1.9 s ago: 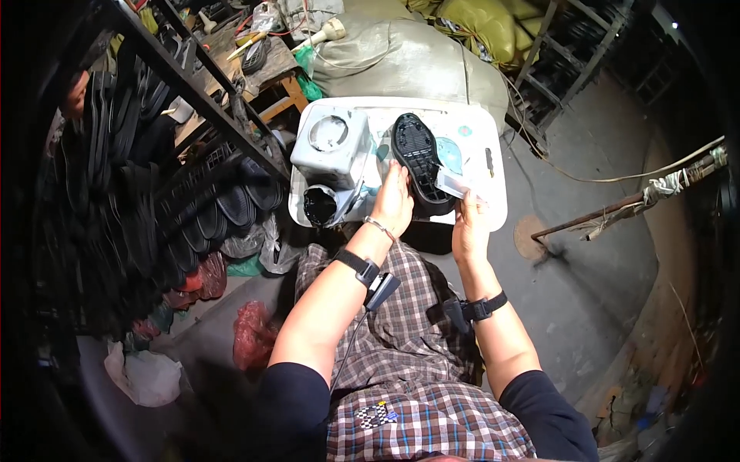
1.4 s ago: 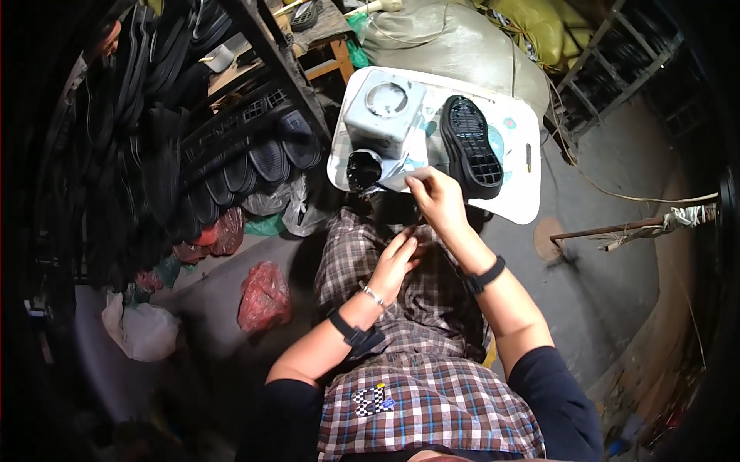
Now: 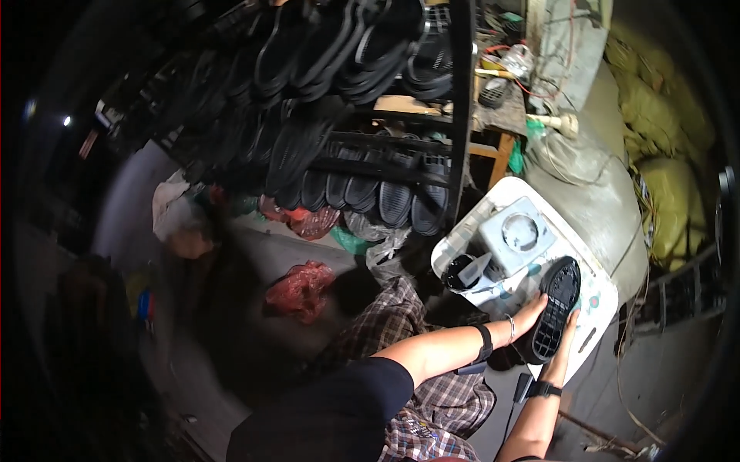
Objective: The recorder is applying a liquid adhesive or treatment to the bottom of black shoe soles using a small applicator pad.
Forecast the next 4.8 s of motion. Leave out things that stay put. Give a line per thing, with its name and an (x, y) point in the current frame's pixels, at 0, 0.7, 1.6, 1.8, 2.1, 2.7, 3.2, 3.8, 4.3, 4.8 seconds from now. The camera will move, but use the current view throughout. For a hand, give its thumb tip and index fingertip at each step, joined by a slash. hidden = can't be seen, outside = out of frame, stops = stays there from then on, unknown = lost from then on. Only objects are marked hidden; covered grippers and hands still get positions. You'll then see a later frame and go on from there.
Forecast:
stack of black shoe soles: (553, 310) (454, 360) (181, 241) (140, 228) (112, 156) (161, 61) (179, 67) hidden hidden hidden
stack of black shoe soles: (301, 144) (301, 144) (324, 161) (355, 178) (344, 192) (338, 270) (277, 258) (312, 292) (367, 318) (337, 377)
left hand: (545, 294)/(540, 289) (452, 331)/(471, 303) (193, 238)/(206, 224) (139, 233)/(149, 219) (105, 171)/(112, 160) (143, 62)/(153, 60) (150, 72)/(162, 71) (239, 277)/(249, 288) (351, 324)/(354, 310) (358, 318)/(362, 310)
right hand: (578, 311)/(561, 304) (529, 350)/(511, 325) (339, 143)/(351, 136) (370, 166)/(382, 153) (368, 204)/(380, 182) (362, 315)/(387, 288) (314, 292)/(332, 283) (350, 338)/(362, 299) (403, 367)/(408, 332) (401, 414)/(384, 385)

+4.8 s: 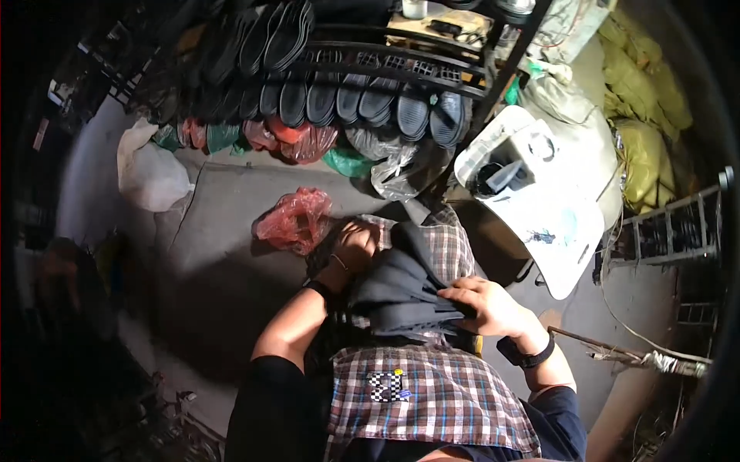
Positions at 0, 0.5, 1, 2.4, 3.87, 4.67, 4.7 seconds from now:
stack of black shoe soles: (402, 291) (428, 339) (431, 317) (448, 318) stops
single black shoe sole: hidden hidden (425, 317) (383, 262) (393, 277) (388, 269) (388, 269)
white-handled applicator brush: (503, 177) (503, 177) (503, 177) (502, 183) (435, 226) (495, 182) (494, 180)
left hand: (378, 237)/(380, 228) (438, 296)/(433, 297) (454, 315)/(450, 301) (355, 268)/(387, 274) (370, 287)/(383, 259) (361, 275)/(371, 263) (360, 276)/(370, 264)
right hand: (461, 323)/(444, 294) (462, 338)/(441, 319) (455, 312)/(462, 279) (506, 186)/(508, 180) (448, 223)/(447, 217) (502, 177)/(509, 177) (499, 176)/(507, 178)

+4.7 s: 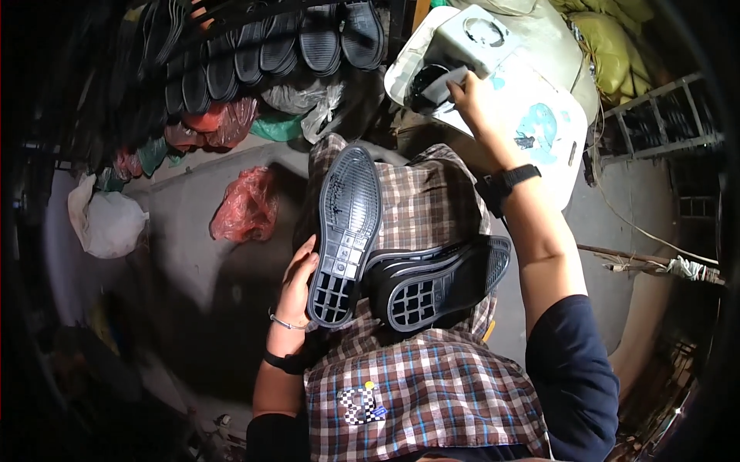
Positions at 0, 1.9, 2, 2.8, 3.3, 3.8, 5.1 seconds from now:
stack of black shoe soles: (439, 284) (559, 133) (557, 133) (557, 118) stops
single black shoe sole: (345, 236) (327, 235) (327, 234) (349, 201) (354, 197) (419, 213) (453, 193)
left hand: (313, 256)/(323, 236) (298, 259)/(314, 245) (294, 259)/(312, 245) (321, 216)/(342, 201) (323, 207)/(343, 187) (388, 211)/(406, 199) (437, 192)/(449, 188)
right hand: (450, 82)/(461, 82) (584, 108)/(577, 110) (580, 109)/(575, 109) (445, 214)/(454, 181) (416, 224)/(422, 205) (411, 257)/(411, 253) (483, 74)/(487, 39)

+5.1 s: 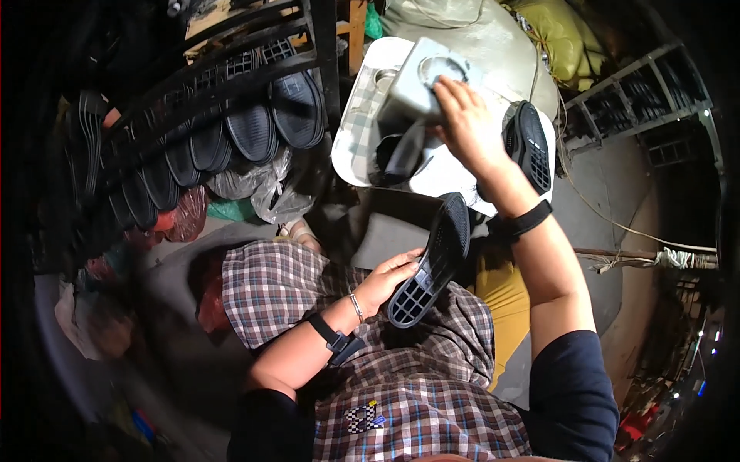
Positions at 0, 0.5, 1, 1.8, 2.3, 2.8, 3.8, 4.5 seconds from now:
single black shoe sole: (431, 260) (411, 242) (352, 192) (358, 191) (357, 194) (365, 198) stops
white-handled applicator brush: (406, 150) (406, 150) (470, 136) (471, 175) (443, 176) (472, 176) (490, 155) (431, 174)
white plastic glue dispenser: (422, 102) (462, 91) (469, 107) stops
left hand: (415, 265)/(426, 253) (376, 258)/(385, 237) (323, 198)/(333, 180) (331, 203)/(346, 188) (330, 208)/(341, 191) (335, 210)/(348, 193) (335, 218)/(350, 200) (325, 211)/(352, 203)
right hand: (441, 126)/(440, 85) (484, 107)/(483, 75) (471, 127)/(483, 126) (488, 169)/(486, 167) (434, 180)/(437, 174) (488, 178)/(481, 178) (497, 158)/(498, 150) (455, 164)/(446, 162)

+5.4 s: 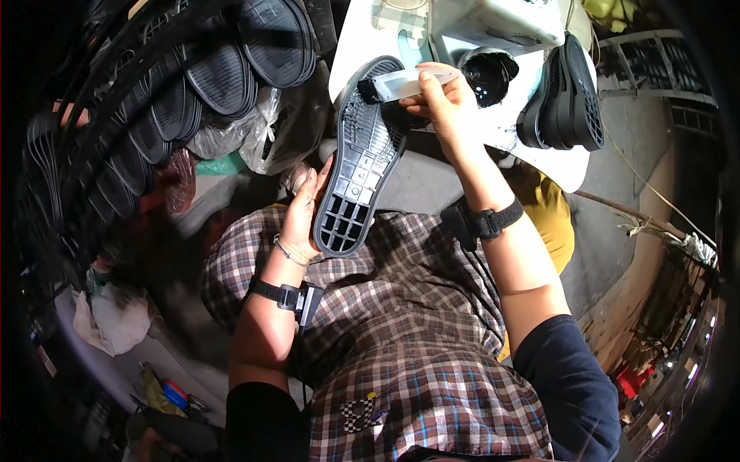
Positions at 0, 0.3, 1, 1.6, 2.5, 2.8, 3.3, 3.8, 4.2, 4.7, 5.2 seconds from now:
single black shoe sole: (362, 156) (358, 158) (361, 153) (361, 146) (362, 155) (360, 154) (359, 145) (362, 151) (365, 156) (367, 168) (368, 171)
white-handled applicator brush: (401, 84) (383, 118) (384, 157) (367, 201) (402, 75) (382, 126) (367, 221) (362, 226) (434, 112) (386, 86) (377, 94)
left hand: (308, 169)/(342, 154) (305, 169)/(341, 154) (301, 162)/(341, 152) (303, 158)/(347, 150) (307, 167)/(347, 156) (306, 163)/(350, 155) (307, 155)/(351, 149) (318, 154)/(361, 152) (326, 163)/(363, 165) (330, 189)/(364, 178) (334, 194)/(373, 181)
right hand: (418, 76)/(413, 71) (399, 104)/(393, 100) (398, 152)/(394, 142) (382, 190)/(378, 179) (414, 66)/(417, 61) (395, 114)/(394, 106) (383, 210)/(378, 198) (372, 227)/(367, 216) (442, 134)/(435, 116) (424, 104)/(396, 88) (417, 115)/(388, 97)

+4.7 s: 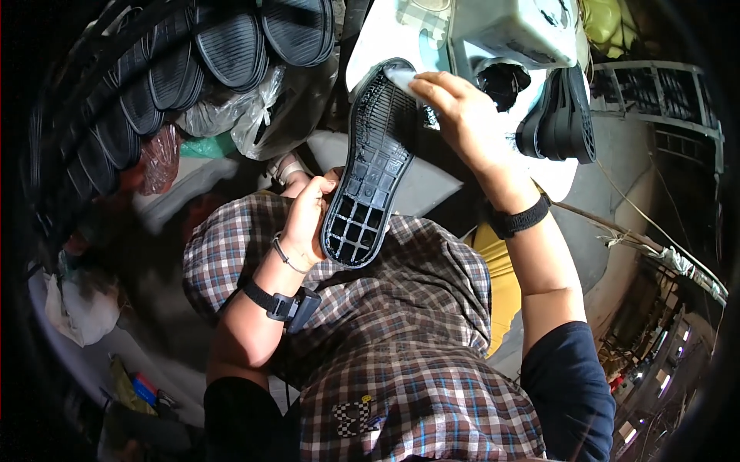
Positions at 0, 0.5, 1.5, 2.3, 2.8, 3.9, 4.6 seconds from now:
single black shoe sole: (372, 162) (372, 166) (376, 162) (270, 116) (304, 137) (317, 149) (338, 152)
white-handled applicator brush: (405, 81) (396, 88) (413, 76) (504, 102) (510, 115) (315, 205) (510, 111)
left hand: (331, 180)/(368, 172) (335, 186)/(375, 176) (336, 167)/(386, 175) (312, 127)/(308, 87) (283, 133)/(309, 106) (265, 129)/(316, 103) (272, 126)/(324, 97)
right hand: (439, 104)/(416, 85) (432, 114)/(408, 92) (431, 91)/(421, 75) (518, 109)/(521, 100) (531, 115)/(525, 113) (364, 208)/(329, 188) (526, 116)/(520, 112)

